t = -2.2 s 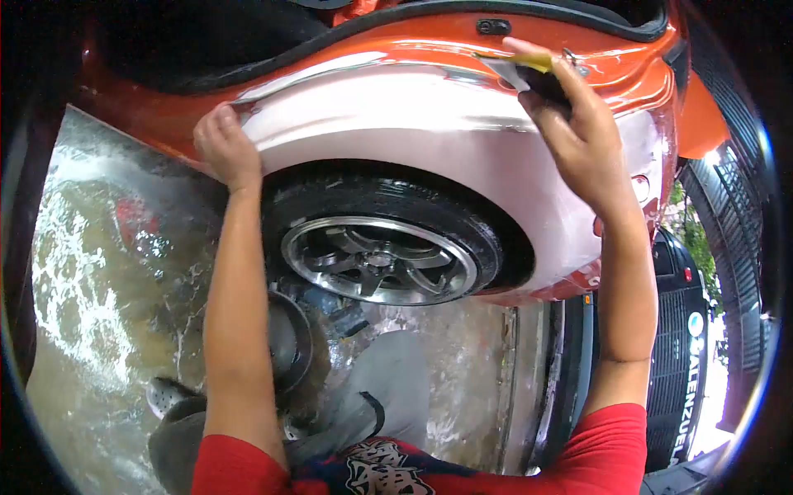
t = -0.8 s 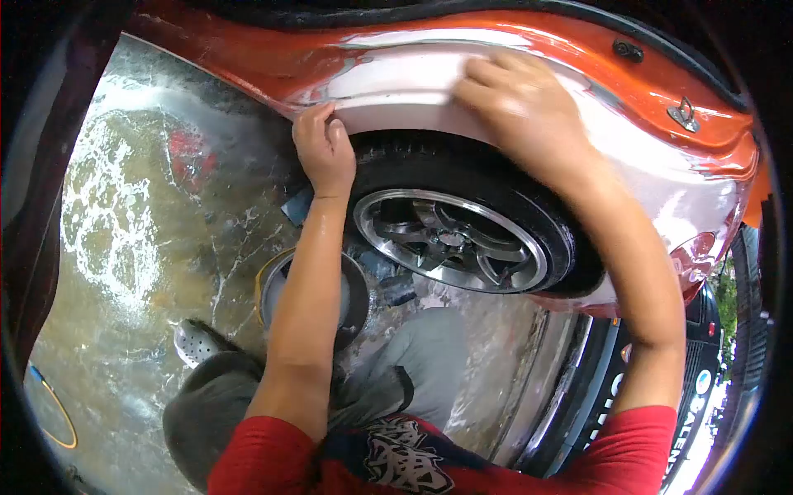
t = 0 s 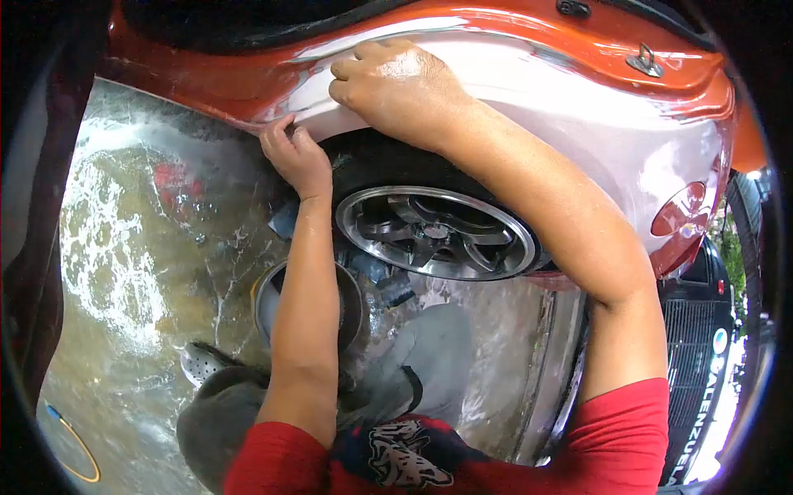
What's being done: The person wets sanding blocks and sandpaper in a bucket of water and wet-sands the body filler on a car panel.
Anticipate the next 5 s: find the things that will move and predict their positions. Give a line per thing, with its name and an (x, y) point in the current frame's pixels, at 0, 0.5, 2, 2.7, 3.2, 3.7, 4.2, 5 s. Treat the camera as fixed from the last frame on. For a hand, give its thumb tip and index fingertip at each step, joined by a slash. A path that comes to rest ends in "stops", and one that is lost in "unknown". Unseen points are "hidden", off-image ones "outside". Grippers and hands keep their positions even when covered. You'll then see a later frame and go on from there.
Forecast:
yellow sanding block wrapped in black sandpaper: (519, 102) (598, 141) (332, 219) (457, 192) (634, 116) (649, 119) (677, 103) (743, 192)
left hand: (298, 128)/(292, 118) (311, 130)/(300, 117) (341, 223)/(336, 216) (474, 203)/(462, 189) (638, 126)/(636, 115) (648, 122)/(654, 117) (683, 117)/(674, 108) (746, 176)/(735, 167)
right hand: (369, 101)/(363, 94) (612, 150)/(605, 127) (346, 234)/(342, 223) (313, 246)/(317, 229) (316, 251)/(322, 229) (350, 270)/(357, 237) (688, 288)/(683, 254) (738, 194)/(726, 180)

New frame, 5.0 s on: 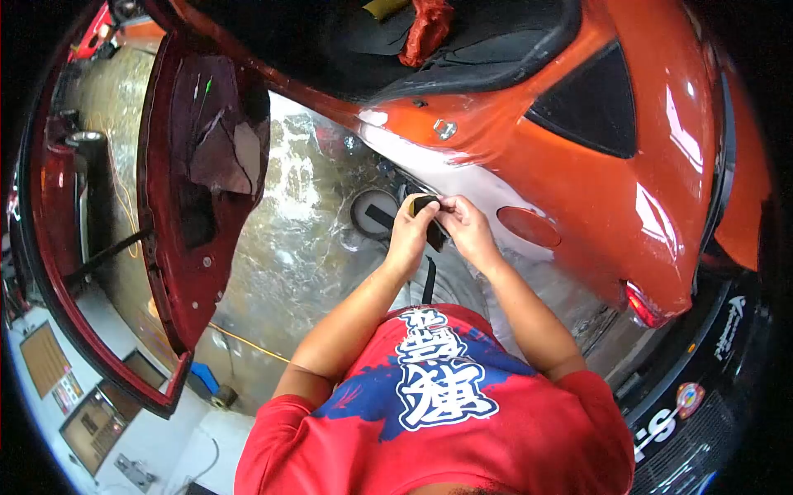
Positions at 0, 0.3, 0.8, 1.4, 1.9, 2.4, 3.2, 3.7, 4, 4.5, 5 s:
yellow sanding block wrapped in black sandpaper: (428, 214) (409, 183) (409, 178) (428, 179) (427, 178) (430, 179) (446, 180) (440, 179) (440, 180) (431, 180) (461, 199)
left hand: (434, 207)/(436, 199) (415, 177)/(414, 170) (430, 183)/(429, 171) (442, 184)/(446, 167) (446, 180)/(448, 168) (449, 184)/(451, 167) (454, 182)/(457, 164) (455, 183)/(456, 171) (452, 184)/(453, 170) (447, 182)/(450, 168) (468, 202)/(441, 169)
right hand: (441, 216)/(442, 206) (590, 176)/(581, 139) (588, 190)/(582, 150) (580, 190)/(572, 148) unknown

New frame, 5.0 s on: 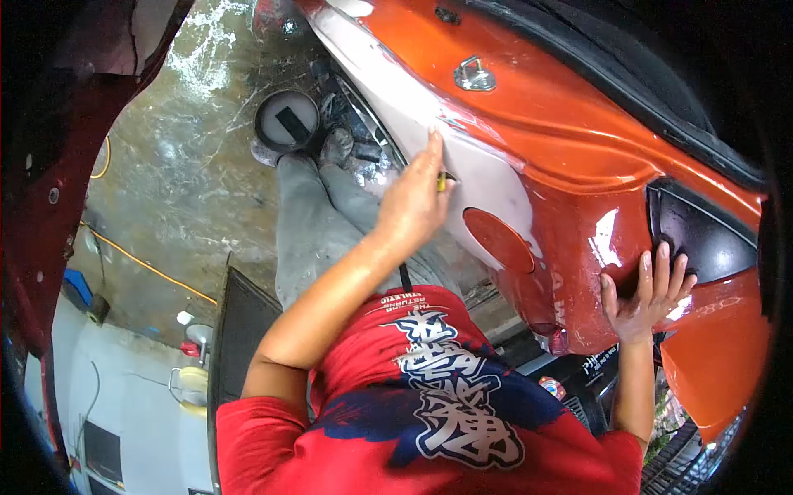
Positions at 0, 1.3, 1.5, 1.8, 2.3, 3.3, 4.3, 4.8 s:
yellow sanding block wrapped in black sandpaper: (442, 182) (414, 263) (418, 247) (453, 183) (443, 166) (415, 149) (363, 100) (380, 111)
left hand: (448, 188)/(434, 127) (409, 220)/(424, 206) (325, 233)/(337, 197) (238, 263)/(235, 242) (232, 289)/(225, 284) (250, 292)/(244, 288) (245, 290)/(241, 286) (242, 285)/(238, 280)
right hand: (611, 272)/(646, 250) (431, 274)/(418, 236) (447, 264)/(428, 218) (468, 204)/(459, 158) (454, 186)/(458, 137) (424, 175)/(422, 135) (363, 120)/(372, 96) (379, 128)/(384, 101)

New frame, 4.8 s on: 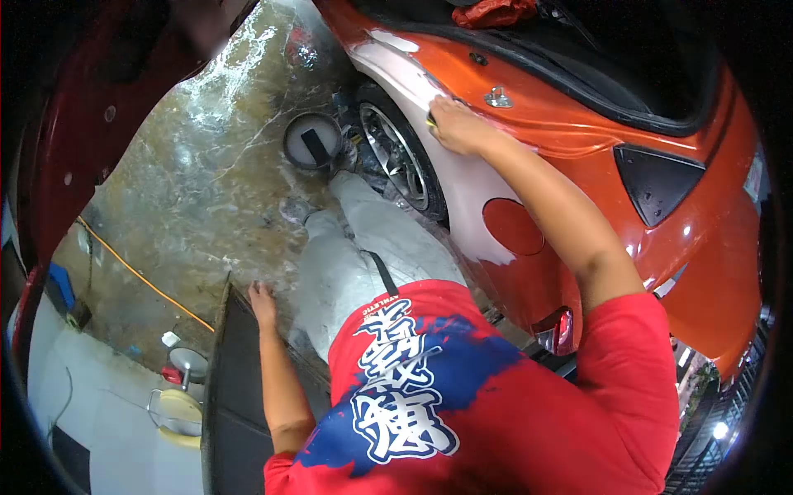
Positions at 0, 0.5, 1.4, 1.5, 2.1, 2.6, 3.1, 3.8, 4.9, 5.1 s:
yellow sanding block wrapped in black sandpaper: (435, 116) (426, 111) (417, 101) (436, 119) (453, 134) (379, 197) (434, 91) (459, 106) stops
left hand: (262, 283)/(256, 280) (267, 282)/(262, 280) (285, 256)/(283, 256) (276, 248)/(274, 247) (294, 248)/(287, 241) (353, 223)/(353, 208) (339, 217)/(342, 203) (285, 297)/(289, 297) (281, 281)/(284, 279) (284, 280)/(288, 278)
right hand: (435, 128)/(436, 111) (428, 118)/(427, 94) (419, 107)/(414, 86) (431, 120)/(428, 95) (455, 142)/(455, 122) (410, 199)/(403, 167) (427, 106)/(439, 96) (463, 116)/(471, 100) (462, 108)/(462, 88) (462, 104)/(466, 96)

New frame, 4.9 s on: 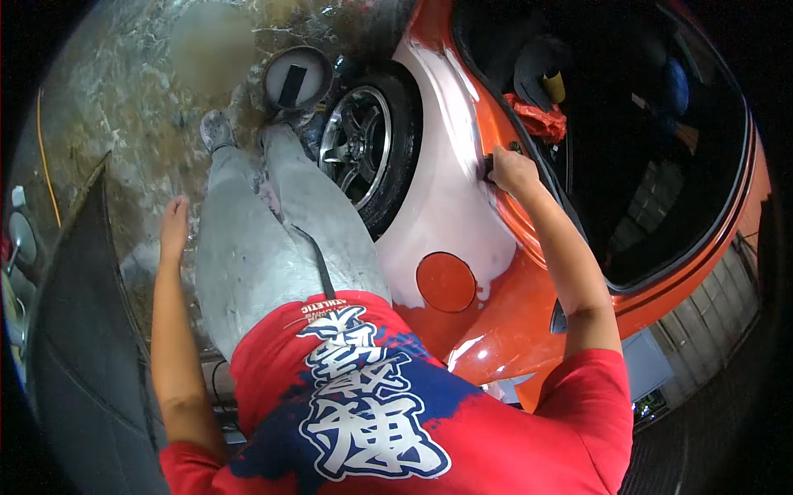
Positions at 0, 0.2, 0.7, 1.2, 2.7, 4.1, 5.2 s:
yellow sanding block wrapped in black sandpaper: (489, 167) (491, 170) (491, 171) (478, 130) (295, 83) (469, 150) (448, 97)
left hand: (182, 201)/(183, 201) (185, 203)/(186, 202) (180, 208)/(182, 207) (186, 220)/(187, 219) (290, 85)/(285, 84) (177, 89)/(176, 96) (191, 128)/(188, 134)
right hand: (491, 175)/(501, 163) (496, 173)/(500, 170) (493, 174)/(499, 172) (478, 136)/(488, 132) (302, 77)/(293, 77) (471, 164)/(472, 157) (451, 106)/(461, 94)

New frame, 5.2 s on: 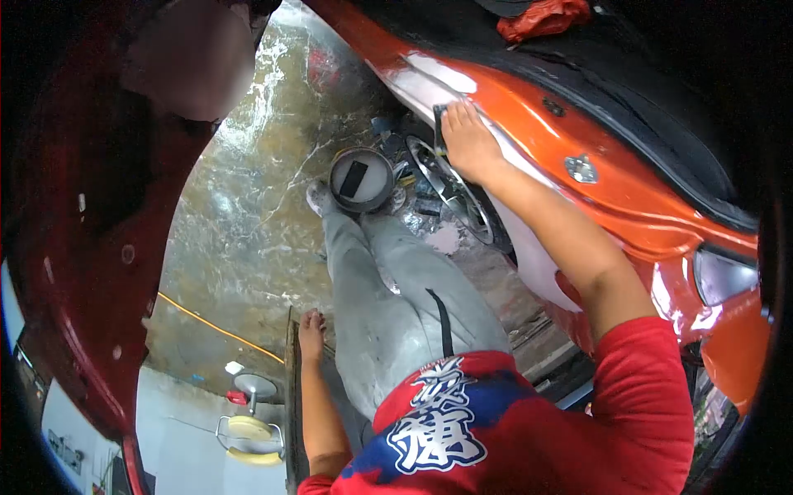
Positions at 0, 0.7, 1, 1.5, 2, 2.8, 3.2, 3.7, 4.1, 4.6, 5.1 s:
yellow sanding block wrapped in black sandpaper: (442, 130) (415, 106) (395, 85) (396, 88) (405, 91) (385, 69) (408, 69) (400, 63) (399, 62) (391, 58) (392, 61)
right hand: (453, 137)/(450, 110) (414, 121)/(419, 88) (396, 96)/(399, 72) (399, 99)/(404, 79) (405, 105)/(410, 79) (386, 79)/(395, 60) (413, 81)/(415, 67) (406, 69)/(407, 60) (402, 70)/(409, 67) (392, 68)/(400, 61) (390, 72)/(396, 55)

